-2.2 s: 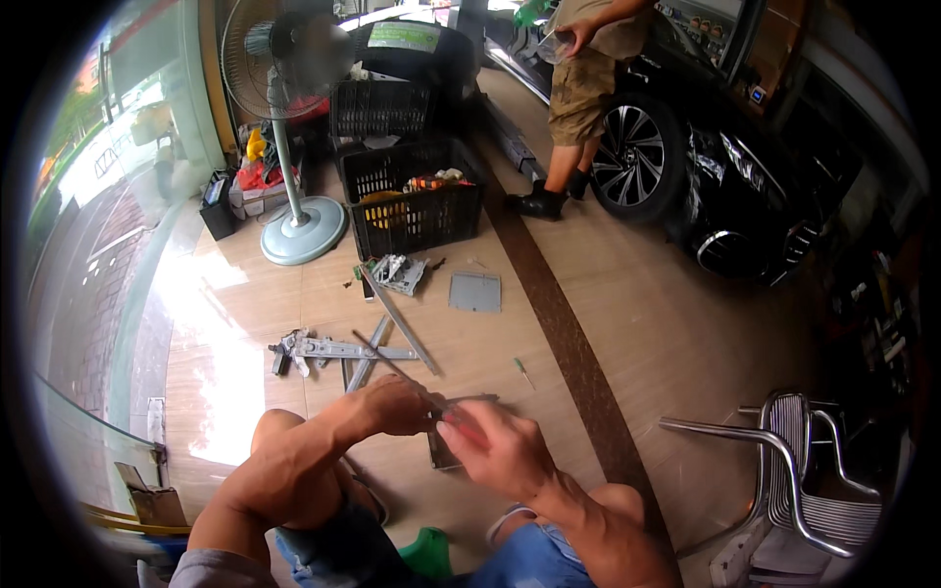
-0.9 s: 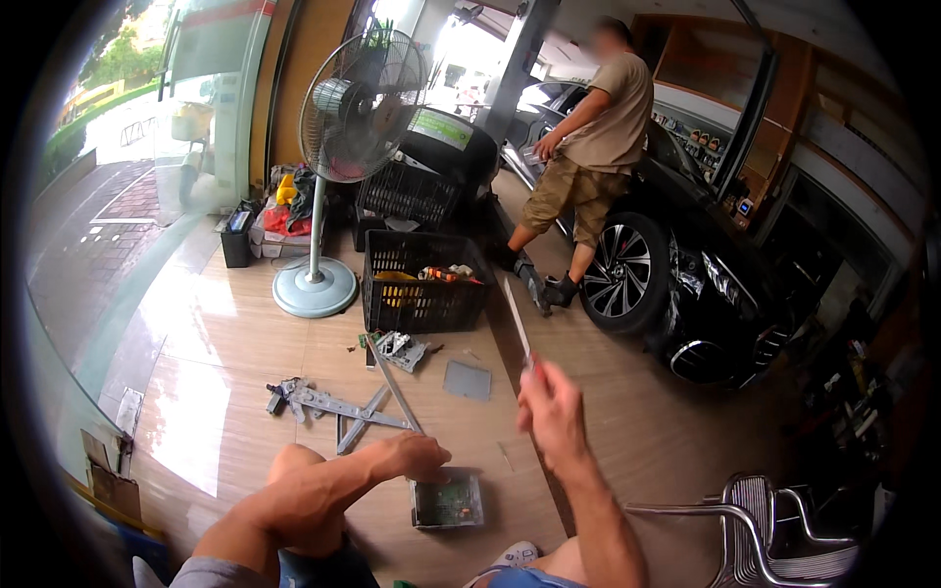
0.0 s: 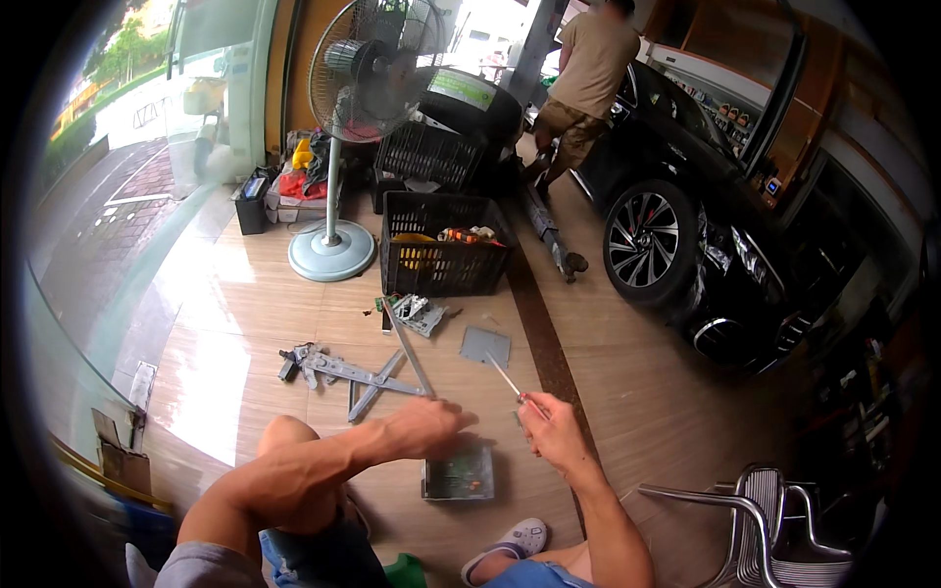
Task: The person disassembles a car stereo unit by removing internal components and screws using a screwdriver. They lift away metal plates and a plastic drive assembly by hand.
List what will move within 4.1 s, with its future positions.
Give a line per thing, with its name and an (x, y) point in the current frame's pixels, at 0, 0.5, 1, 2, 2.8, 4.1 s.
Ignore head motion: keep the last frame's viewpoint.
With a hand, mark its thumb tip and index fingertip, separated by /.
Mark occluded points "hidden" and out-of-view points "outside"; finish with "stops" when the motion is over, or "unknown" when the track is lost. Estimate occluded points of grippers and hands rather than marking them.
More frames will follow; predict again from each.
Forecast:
red-handled screwdriver: (522, 397) (492, 430) (498, 415) (495, 418) (501, 412) (490, 444)
left hand: (470, 439)/(471, 420) (499, 432)/(499, 413) (495, 405)/(474, 426) (494, 430)/(489, 416) (497, 425)/(487, 416) (491, 444)/(485, 442)
right hand: (521, 409)/(520, 403) (502, 428)/(507, 419) (497, 416)/(500, 408) (515, 402)/(512, 405) (526, 402)/(521, 402) (494, 449)/(497, 438)

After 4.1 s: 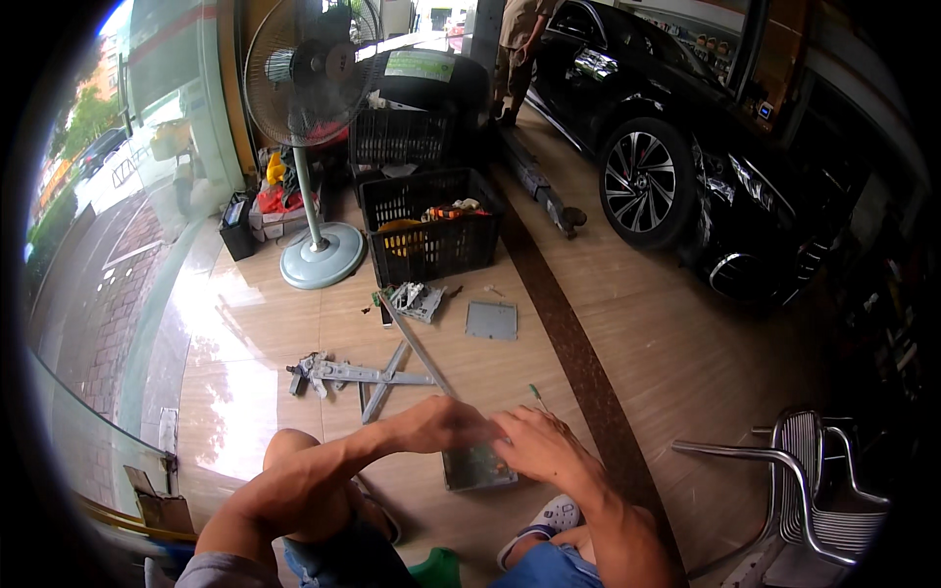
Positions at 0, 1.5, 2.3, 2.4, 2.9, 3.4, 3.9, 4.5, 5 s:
red-handled screwdriver: (493, 432) (487, 391) (469, 393) (473, 391) (477, 392) (479, 387) (478, 392) (475, 416) (458, 462)
left hand: (489, 435)/(487, 431) (444, 338)/(452, 349) (468, 363)/(471, 378) (474, 371)/(476, 386) (483, 379)/(485, 394) (488, 391)/(491, 402) (487, 389)/(485, 406) (486, 414)/(469, 423) (480, 459)/(466, 462)
right hand: (497, 438)/(500, 424) (495, 417)/(507, 402) (471, 425)/(486, 415) (472, 425)/(489, 419) (471, 422)/(489, 422) (478, 411)/(492, 410) (471, 415)/(489, 412) (504, 402)/(515, 383) (515, 436)/(507, 423)

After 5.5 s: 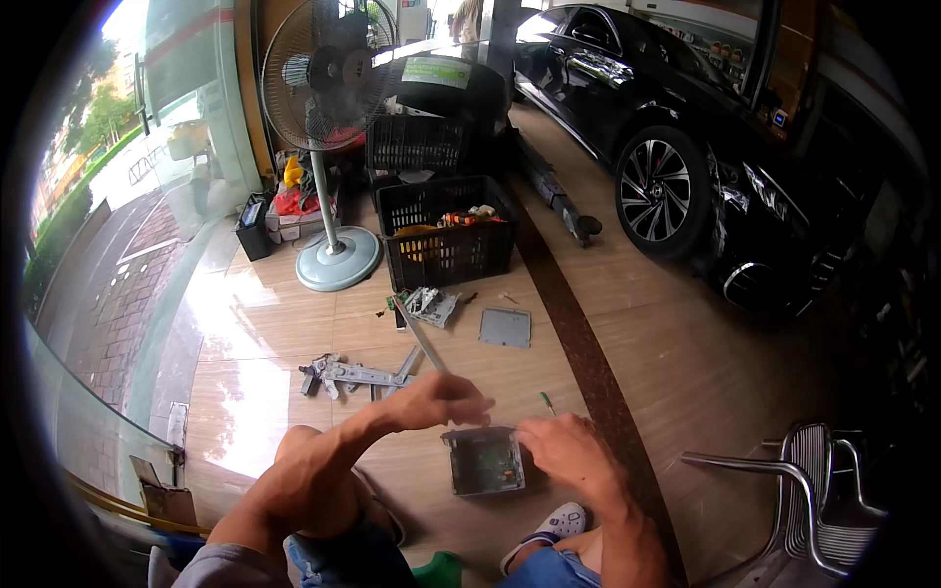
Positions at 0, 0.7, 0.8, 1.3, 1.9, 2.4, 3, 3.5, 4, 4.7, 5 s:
red-handled screwdriver: (480, 432) (509, 368) (482, 377) (483, 377) (466, 390) (462, 393) (469, 390) (491, 383) (555, 375) (601, 373) (600, 357)
left hand: (486, 405)/(483, 412) (464, 350)/(472, 362) (464, 351)/(473, 363) (462, 355)/(472, 365) (461, 361)/(472, 365) (461, 359)/(467, 370) (463, 359)/(486, 382) (480, 377)/(483, 399) (486, 448)/(493, 443) (524, 561)/(522, 548) (465, 577)/(475, 561)
right hand: (524, 435)/(531, 436) (524, 402)/(530, 413) (518, 408)/(526, 417) (504, 415)/(513, 420) (492, 428)/(502, 432) (485, 431)/(498, 437) (481, 427)/(493, 431) (490, 403)/(502, 392) (551, 358)/(546, 355) (594, 357)/(594, 356) (581, 346)/(590, 349)

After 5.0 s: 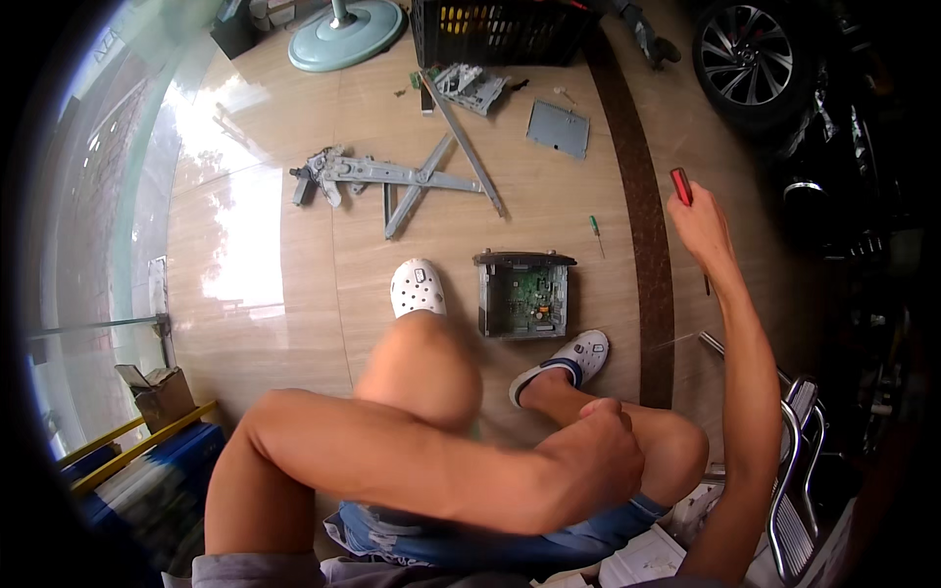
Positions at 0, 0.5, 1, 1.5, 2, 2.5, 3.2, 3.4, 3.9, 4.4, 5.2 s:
red-handled screwdriver: (691, 216) (613, 201) (581, 168) (578, 166) (578, 214) (564, 257) (585, 233) (574, 224) (570, 220) (573, 219) (591, 215)
gray metal cover plate: (559, 128) (559, 128) (559, 128) (553, 126) (561, 171) (543, 212) (552, 224) (548, 224) stops
left hand: (524, 490)/(533, 464) (525, 345)/(544, 312) (524, 261)/(541, 239) (520, 245)/(537, 228) (545, 271)/(562, 251) (511, 240)/(511, 221) (486, 240)/(477, 246) stops
right hand: (676, 195)/(679, 199) (596, 185)/(598, 192) (573, 156)/(577, 166) (573, 163)/(577, 167) (568, 209)/(572, 211) (563, 257)/(566, 254) (575, 226)/(580, 225) (565, 219)/(573, 218) (560, 211)/(568, 215) (566, 214)/(571, 218) (583, 216)/(586, 219)

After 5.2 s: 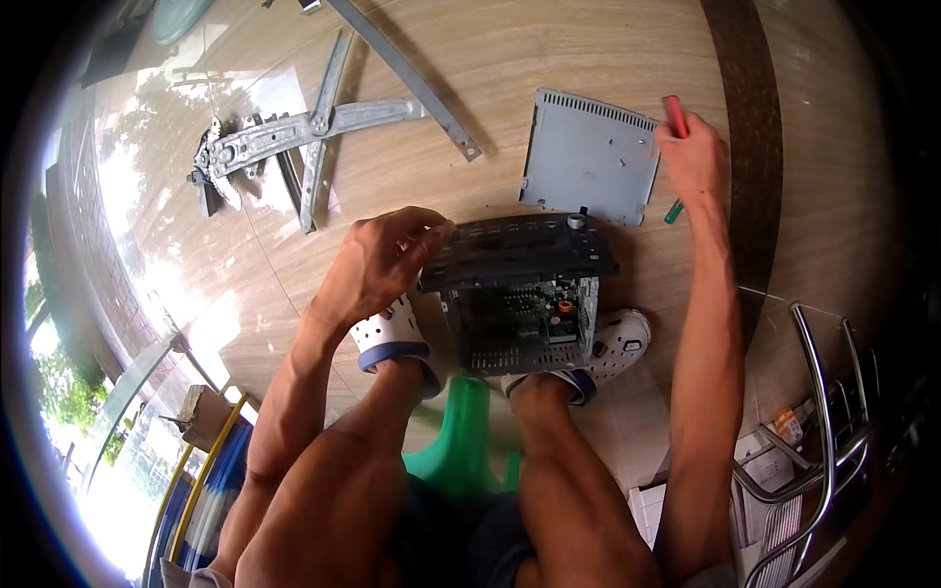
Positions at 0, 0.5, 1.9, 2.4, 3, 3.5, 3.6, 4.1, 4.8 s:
red-handled screwdriver: (678, 125) (686, 141) (628, 157) (647, 146) (662, 155) (611, 139) (615, 140) (655, 145) (636, 127)
left hand: (443, 232)/(438, 226) (447, 232)/(442, 225) (451, 225)/(447, 218) (450, 227)/(448, 222) (451, 225)/(446, 218) (453, 221)/(448, 219) (453, 220)/(449, 218) (451, 221)/(449, 215) (466, 286)/(455, 237)
right hand: (662, 127)/(668, 129) (670, 135)/(679, 134) (622, 158)/(633, 157) (635, 155)/(645, 156) (651, 147)/(659, 154) (606, 145)/(619, 143) (610, 148)/(622, 147) (646, 148)/(654, 145) (642, 129)/(645, 111)

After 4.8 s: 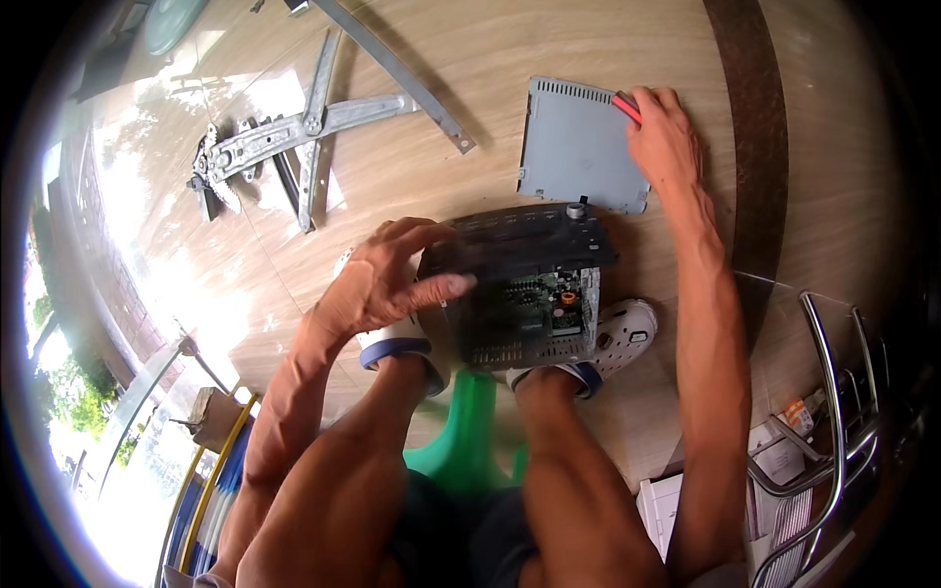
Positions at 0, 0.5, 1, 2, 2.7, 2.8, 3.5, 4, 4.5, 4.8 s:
red-handled screwdriver: (632, 113) (643, 97) (785, 172) (609, 427) (650, 437) (662, 433) (666, 381) (667, 351) hidden hidden
gray metal cover plate: (585, 146) (593, 143) (640, 136) (552, 380) (571, 408) (580, 406) (694, 312) (690, 279) (687, 283) (684, 285)
left hand: (461, 281)/(450, 232) (477, 278)/(476, 226) (450, 295)/(437, 248) (487, 384)/(493, 365) (498, 412)/(504, 398) (500, 414)/(510, 396) (449, 328)/(457, 328) (388, 213)/(401, 217) outside outside
right hand: (638, 116)/(641, 97) (657, 101)/(653, 87) (750, 173)/(757, 151) (615, 424)/(616, 409) (633, 427)/(633, 405) (646, 425)/(646, 398) (700, 349)/(693, 362) (685, 318)/(680, 318) stops

